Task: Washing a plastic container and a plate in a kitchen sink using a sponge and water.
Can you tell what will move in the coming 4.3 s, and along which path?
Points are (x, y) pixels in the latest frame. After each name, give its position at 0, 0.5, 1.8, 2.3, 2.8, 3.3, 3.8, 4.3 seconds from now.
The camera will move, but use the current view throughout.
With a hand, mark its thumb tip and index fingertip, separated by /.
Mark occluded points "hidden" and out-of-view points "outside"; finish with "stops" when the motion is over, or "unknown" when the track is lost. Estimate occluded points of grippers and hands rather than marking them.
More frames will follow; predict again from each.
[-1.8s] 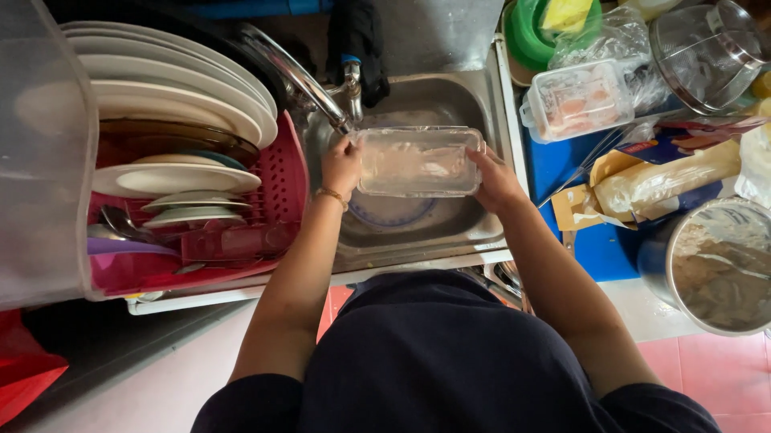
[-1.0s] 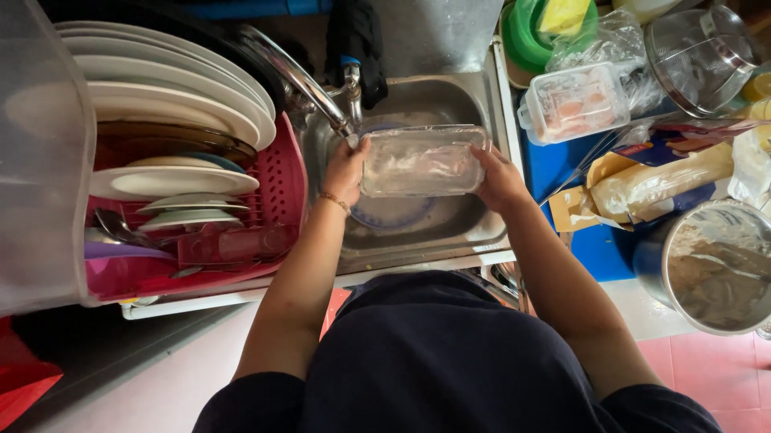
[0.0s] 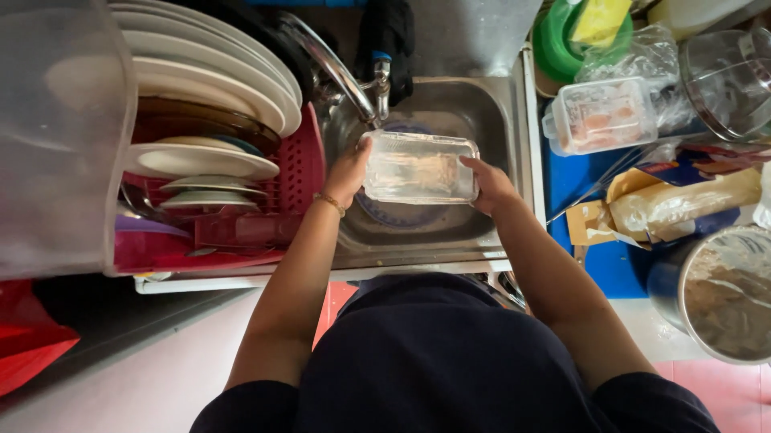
rectangular silver foil container: (420, 167) (404, 171) (432, 163) (432, 166) (403, 172) (379, 153) (418, 174) (383, 167)
left hand: (366, 133)/(363, 139) (369, 133)/(364, 138) (391, 117)/(383, 133) (395, 140)/(391, 135) (393, 154)/(380, 139) (359, 162)/(352, 126) (417, 149)/(407, 117) (360, 149)/(359, 121)
right hand: (457, 156)/(456, 167) (434, 172)/(438, 177) (474, 164)/(464, 161) (473, 160)/(458, 164) (427, 177)/(426, 171) (407, 159)/(407, 126) (424, 153)/(421, 132) (388, 147)/(389, 127)

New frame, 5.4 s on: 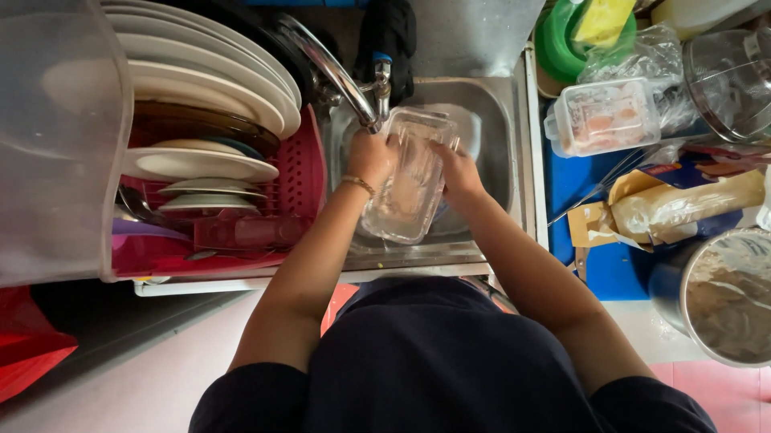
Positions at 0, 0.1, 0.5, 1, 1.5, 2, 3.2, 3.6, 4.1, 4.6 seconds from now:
rectangular silver foil container: (408, 174) (407, 176) (407, 181) (406, 176) (396, 178) (409, 159) (409, 155) (414, 152) (406, 165) (389, 181)
left hand: (395, 133)/(392, 137) (397, 138)/(392, 138) (394, 149)/(397, 148) (391, 155)/(381, 127) (422, 170)/(431, 150) (403, 223)/(409, 196) (401, 207)/(389, 183) (419, 207)/(413, 190) (376, 186)/(363, 151) (366, 200)/(352, 191)
right hand: (432, 144)/(432, 146) (434, 143)/(433, 148) (437, 143)/(426, 151) (437, 142)/(426, 151) (425, 141)/(419, 144) (444, 128)/(454, 120) (457, 132)/(458, 117) (453, 127)/(461, 121) (457, 128)/(437, 139) (409, 122)/(409, 135)

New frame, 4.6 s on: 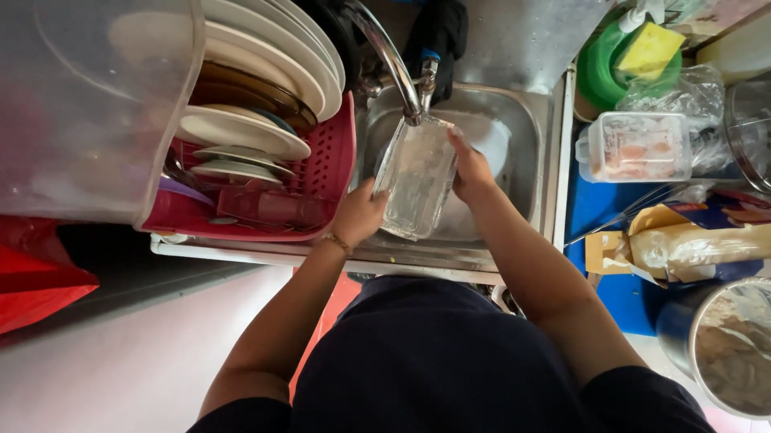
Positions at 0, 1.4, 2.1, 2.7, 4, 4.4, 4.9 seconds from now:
rectangular silver foil container: (417, 177) (426, 175) (439, 157) (419, 168) (459, 148) (455, 153) (457, 162)
left hand: (392, 192)/(378, 182) (416, 166)/(402, 138) (416, 178)/(399, 152) (392, 146)/(400, 145) (391, 111)/(373, 100) (378, 103)/(365, 96) (408, 139)/(396, 146)
right hand: (446, 122)/(442, 136) (428, 146)/(420, 145) (451, 130)/(441, 128) (407, 141)/(410, 143) (488, 183)/(508, 152) (508, 165)/(510, 151) (524, 161)/(510, 154)

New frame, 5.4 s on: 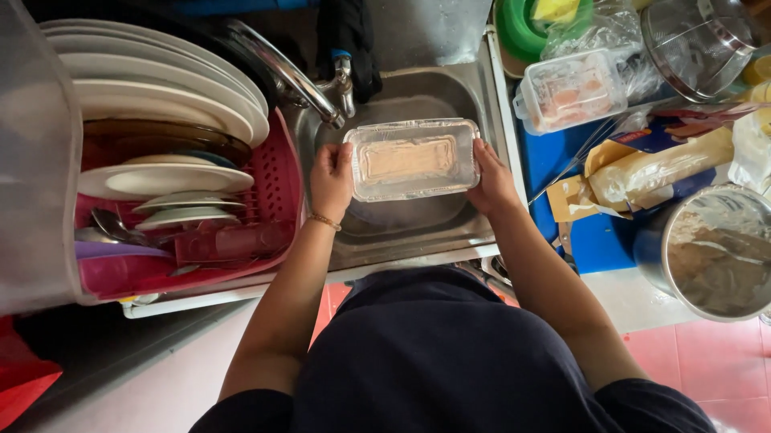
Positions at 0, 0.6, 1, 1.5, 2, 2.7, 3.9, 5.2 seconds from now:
rectangular silver foil container: (411, 159) (415, 169) (410, 176) (410, 183) (406, 192) (404, 197) (423, 146) (412, 156)
left hand: (350, 145)/(346, 155) (358, 175)/(347, 160) (347, 176)/(348, 173) (340, 174)/(345, 173) (348, 166)/(345, 167) (345, 161)/(345, 156) (351, 155)/(366, 152) (371, 182)/(361, 175)
right hand: (479, 140)/(464, 141) (483, 161)/(475, 151) (469, 157)/(452, 140) (450, 137)/(445, 138) (439, 150)/(445, 154) (394, 168)/(399, 160) (471, 130)/(423, 135) (486, 125)/(438, 124)

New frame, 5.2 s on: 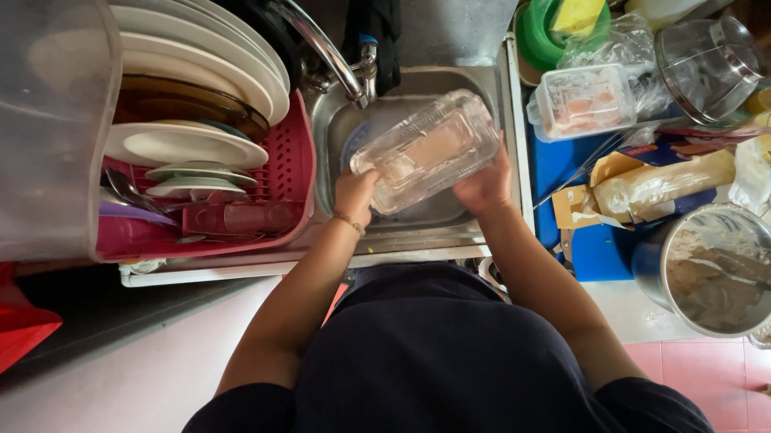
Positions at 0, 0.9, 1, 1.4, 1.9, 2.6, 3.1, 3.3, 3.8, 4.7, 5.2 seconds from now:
rectangular silver foil container: (425, 150) (398, 165) (397, 164) (403, 165) (413, 174) (422, 164) (423, 154) (415, 151) (408, 144) (422, 146) (411, 156)
left hand: (382, 173)/(372, 167) (350, 157)/(341, 146) (346, 159)/(340, 150) (350, 158)/(351, 168) (349, 163)/(354, 169) (392, 178)/(381, 169) (404, 169)/(393, 157) (439, 169)/(417, 156) (463, 187)/(466, 159) (413, 169)/(401, 158) (459, 188)/(465, 174)
right hand: (502, 125)/(454, 120) (441, 172)/(445, 175) (456, 151)/(445, 154) (461, 138)/(442, 140) (455, 139)/(442, 146) (467, 123)/(465, 118) (480, 138)/(473, 145) (470, 140)/(465, 138) (466, 127)/(457, 122) (477, 121)/(466, 128) (462, 136)/(452, 138)

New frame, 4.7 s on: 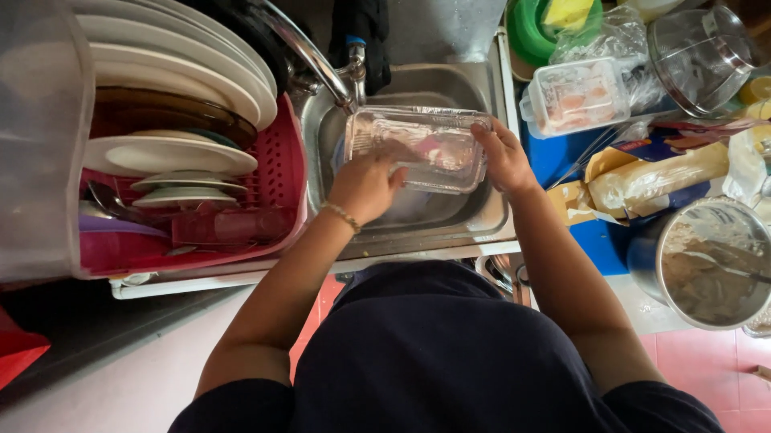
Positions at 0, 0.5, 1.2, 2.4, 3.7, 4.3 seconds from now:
rectangular silver foil container: (417, 148) (406, 158) (416, 164) (415, 180) (450, 189) (501, 248)
left hand: (408, 172)/(396, 160) (456, 189)/(461, 175) (398, 166)/(386, 153) (365, 148)/(363, 141) (430, 190)/(426, 186) (500, 238)/(513, 224)
right hand: (472, 122)/(461, 129) (457, 137)/(446, 139) (465, 137)/(454, 143) (427, 231)/(469, 177) outside outside

